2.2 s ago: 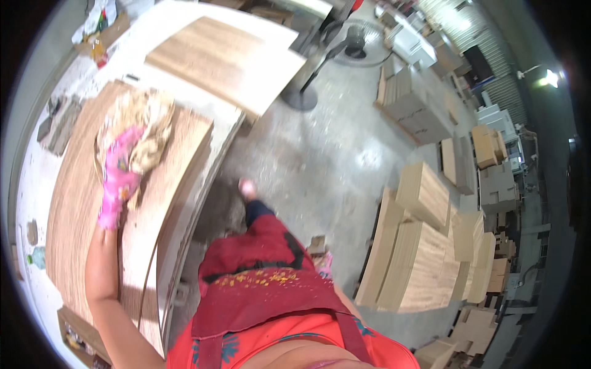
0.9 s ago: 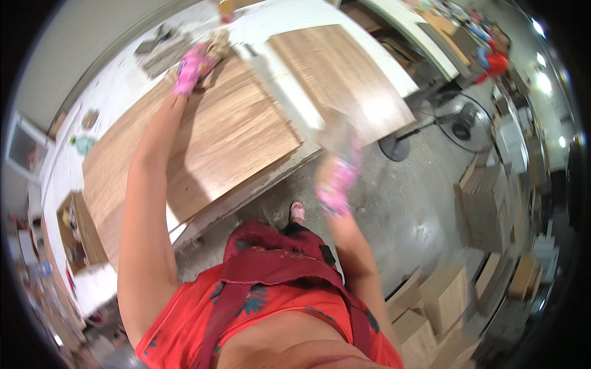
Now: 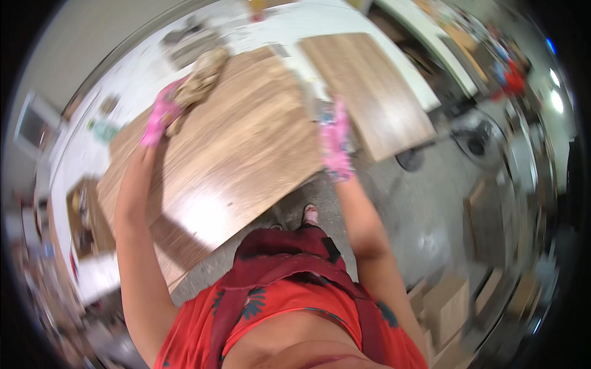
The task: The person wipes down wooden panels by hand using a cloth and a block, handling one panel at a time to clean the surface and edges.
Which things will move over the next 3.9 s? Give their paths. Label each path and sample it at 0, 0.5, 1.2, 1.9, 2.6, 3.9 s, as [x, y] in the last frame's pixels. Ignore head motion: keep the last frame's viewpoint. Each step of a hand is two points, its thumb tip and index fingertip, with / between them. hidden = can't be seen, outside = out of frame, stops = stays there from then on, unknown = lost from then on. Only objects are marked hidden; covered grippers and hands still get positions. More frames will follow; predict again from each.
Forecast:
beige wiping cloth: [199, 81] [230, 71] [119, 204] [137, 149] [151, 140] [288, 50]
grey sanding block: [321, 106] [341, 90] [351, 84] [394, 117] [424, 194] [397, 240]
wood-grain panel: [222, 152] [227, 168] [263, 140] [284, 140] [290, 180] [349, 142]
left hand: [182, 103]/[186, 85] [220, 83]/[217, 67] [133, 211]/[120, 196] [140, 174]/[132, 157] [154, 160]/[144, 147] [270, 80]/[269, 63]
right hand: [322, 107]/[330, 89] [349, 91]/[347, 75] [357, 89]/[363, 76] [396, 123]/[400, 111] [429, 204]/[434, 191] [384, 238]/[397, 232]

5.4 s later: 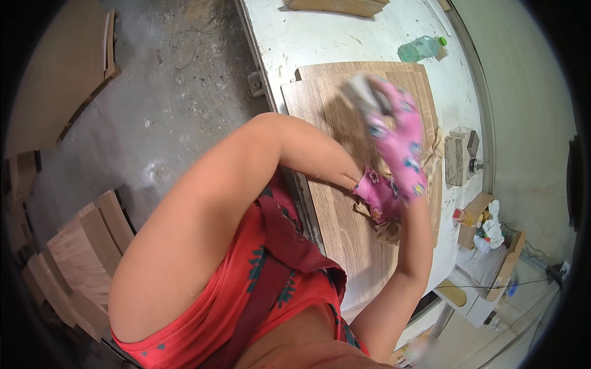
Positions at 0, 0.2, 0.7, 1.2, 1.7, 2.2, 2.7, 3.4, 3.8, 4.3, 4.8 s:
beige wiping cloth: [390, 226] [382, 234] [394, 215] [362, 248] [362, 243] [360, 232] [367, 261] [401, 221] [429, 203] [428, 211] [430, 208]
grey sanding block: [362, 96] [286, 88] [422, 73] [338, 80] [421, 74] [430, 235] [432, 234] [398, 280] [311, 325] [321, 293] [322, 319]
wood-grain panel: [360, 171] [375, 160] [358, 152] [366, 163] [367, 154] [384, 191] [388, 207] [357, 209] [348, 199] [347, 195] [354, 191]
left hand: [376, 230]/[398, 235] [372, 233]/[394, 238] [368, 232]/[386, 239] [358, 245]/[372, 258] [336, 230]/[355, 258] [353, 226]/[358, 237] [367, 248]/[365, 266] [418, 204]/[418, 213] [430, 188]/[433, 192] [432, 198]/[438, 197] [434, 198]/[439, 198]
right hand: [365, 110]/[372, 79] [294, 102]/[293, 80] [421, 70]/[426, 70] [338, 97]/[339, 77] [423, 78]/[424, 81] [432, 236]/[434, 233] [429, 234]/[428, 231] [395, 282]/[401, 279] [304, 330]/[318, 324] [307, 285]/[325, 297] [316, 315]/[328, 326]

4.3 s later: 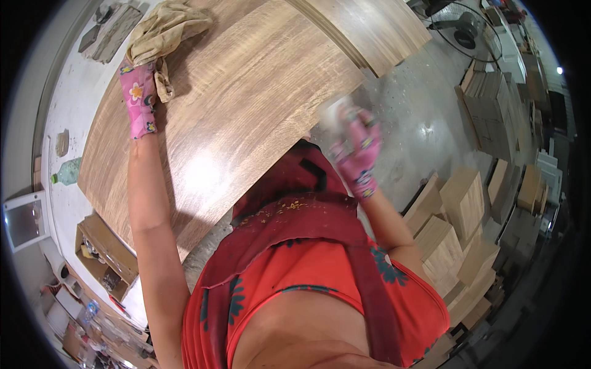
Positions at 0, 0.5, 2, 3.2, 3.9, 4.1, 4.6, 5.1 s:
beige wiping cloth: [164, 35] [160, 36] [190, 222] [358, 64] outside outside [154, 48] [105, 188]
grey sanding block: [336, 115] [383, 82] [294, 198] [311, 135] [237, 134] [240, 126] [253, 112] [256, 101]
wood-grain panel: [226, 106] [223, 101] [180, 149] [193, 94] [211, 102] [212, 107] [192, 136] [173, 151]
left hand: [147, 52]/[143, 42] [144, 49]/[143, 41] [193, 261]/[194, 240] [336, 64]/[361, 45] outside outside [150, 79]/[135, 55] [129, 212]/[104, 206]
right hand: [333, 137]/[340, 112] [379, 93]/[392, 70] [298, 218]/[306, 191] [330, 157]/[326, 115] [253, 136]/[228, 119] [254, 128]/[234, 109] [254, 114]/[240, 97] [256, 101]/[244, 83]

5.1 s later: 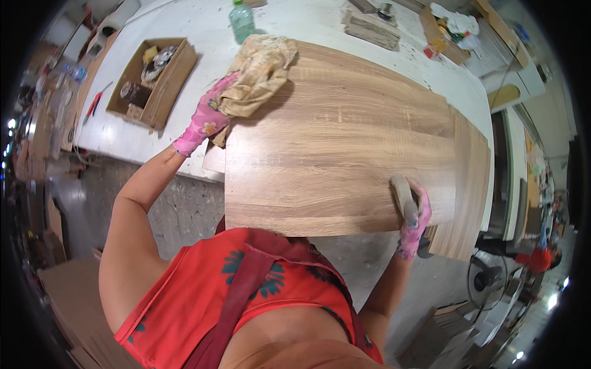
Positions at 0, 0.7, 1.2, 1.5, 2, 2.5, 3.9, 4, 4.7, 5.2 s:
beige wiping cloth: [259, 74] [236, 171] [251, 173] [265, 110] [415, 98] [424, 169] [274, 186] [261, 171] [217, 64] outside
grey sanding block: [403, 196] [372, 171] [395, 169] [459, 169] [454, 167] [467, 192] [463, 166] [463, 168] [424, 231] [506, 190]
wood-grain panel: [342, 148] [338, 135] [337, 132] [341, 141] [336, 137] [341, 133] [343, 130] [342, 131] [316, 153] [359, 76]
left hand: [240, 107]/[238, 76] [222, 210]/[227, 171] [246, 175]/[266, 148] [260, 109]/[272, 84] [408, 89]/[420, 76] [427, 185]/[450, 181] [267, 188]/[289, 165] [258, 167]/[273, 141] [203, 70]/[212, 71] [165, 13]/[180, 7]
right hand: [404, 197]/[409, 182] [375, 175]/[382, 159] [403, 178]/[412, 164] [452, 174]/[463, 168] [449, 171]/[460, 169] [467, 205]/[471, 199] [460, 176]/[469, 175] [460, 177]/[469, 176] [420, 245]/[434, 240] [506, 211]/[508, 192]

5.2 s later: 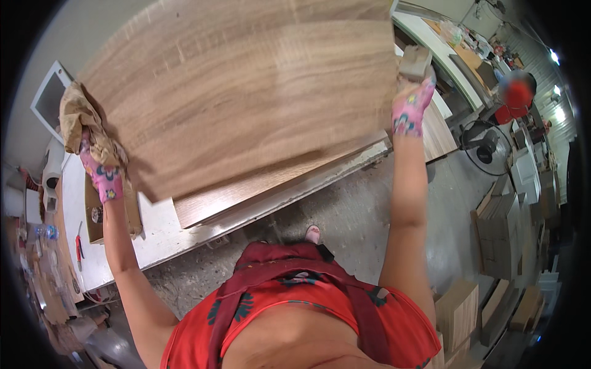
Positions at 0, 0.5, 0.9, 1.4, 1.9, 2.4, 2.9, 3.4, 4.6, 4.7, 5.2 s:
beige wiping cloth: [85, 120] [102, 153] [113, 190] [92, 205] [223, 178] [276, 199] [279, 202] [284, 200] [293, 213] [301, 220] [310, 208]
grey sanding block: [415, 63] [441, 38] [427, 99] [407, 113] [362, 104] [217, 138] [166, 228] [159, 104] [187, 99] [169, 106] [254, 76]
wood-grain panel: [249, 88] [262, 72] [258, 150] [261, 143] [262, 136] [236, 154] [232, 134] [231, 152] [238, 148] [248, 143] [250, 145]
left hand: [92, 136]/[99, 125] [102, 155]/[107, 148] [127, 225]/[131, 221] [103, 212]/[95, 204] [216, 182]/[218, 155] [266, 200]/[274, 178] [263, 208]/[279, 184] [272, 209]/[282, 189] [280, 208]/[299, 196] [294, 211]/[318, 201] [294, 205]/[328, 193]
right hand: [428, 75]/[419, 63] [452, 60]/[435, 42] [428, 110]/[421, 95] [413, 116]/[406, 108] [370, 104]/[367, 98] [220, 145]/[213, 124] [176, 223]/[162, 221] [158, 106]/[156, 98] [181, 101]/[191, 99] [170, 109]/[177, 107] [250, 73]/[263, 77]

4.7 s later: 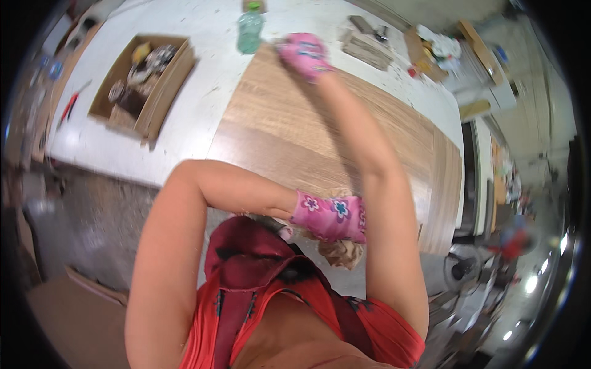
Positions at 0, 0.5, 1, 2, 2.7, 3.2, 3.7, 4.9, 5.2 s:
beige wiping cloth: [340, 249] [349, 241] [352, 241] [349, 239] [355, 235] [347, 119] [338, 119] [279, 113] [297, 125]
grey sanding block: [280, 47] [374, 92] [375, 93] [424, 172] [417, 247] [358, 236] [398, 239] [269, 205] [413, 251]
wood-grain panel: [319, 138] [315, 139] [321, 143] [333, 142] [344, 145] [333, 148] [319, 150] [318, 161] [327, 157]
left hand: [339, 238]/[364, 242] [336, 229]/[370, 239] [334, 230]/[369, 238] [331, 231]/[367, 236] [348, 221]/[377, 216] [339, 121]/[358, 102] [345, 128]/[353, 101] [228, 130]/[228, 119] [230, 136]/[225, 121]
right hand: [280, 51]/[285, 54] [375, 88]/[377, 98] [379, 97]/[380, 98] [427, 176]/[429, 169] [415, 253]/[425, 242] [356, 245]/[370, 239] [382, 244]/[399, 238] [274, 219]/[273, 205] [407, 254]/[421, 248]

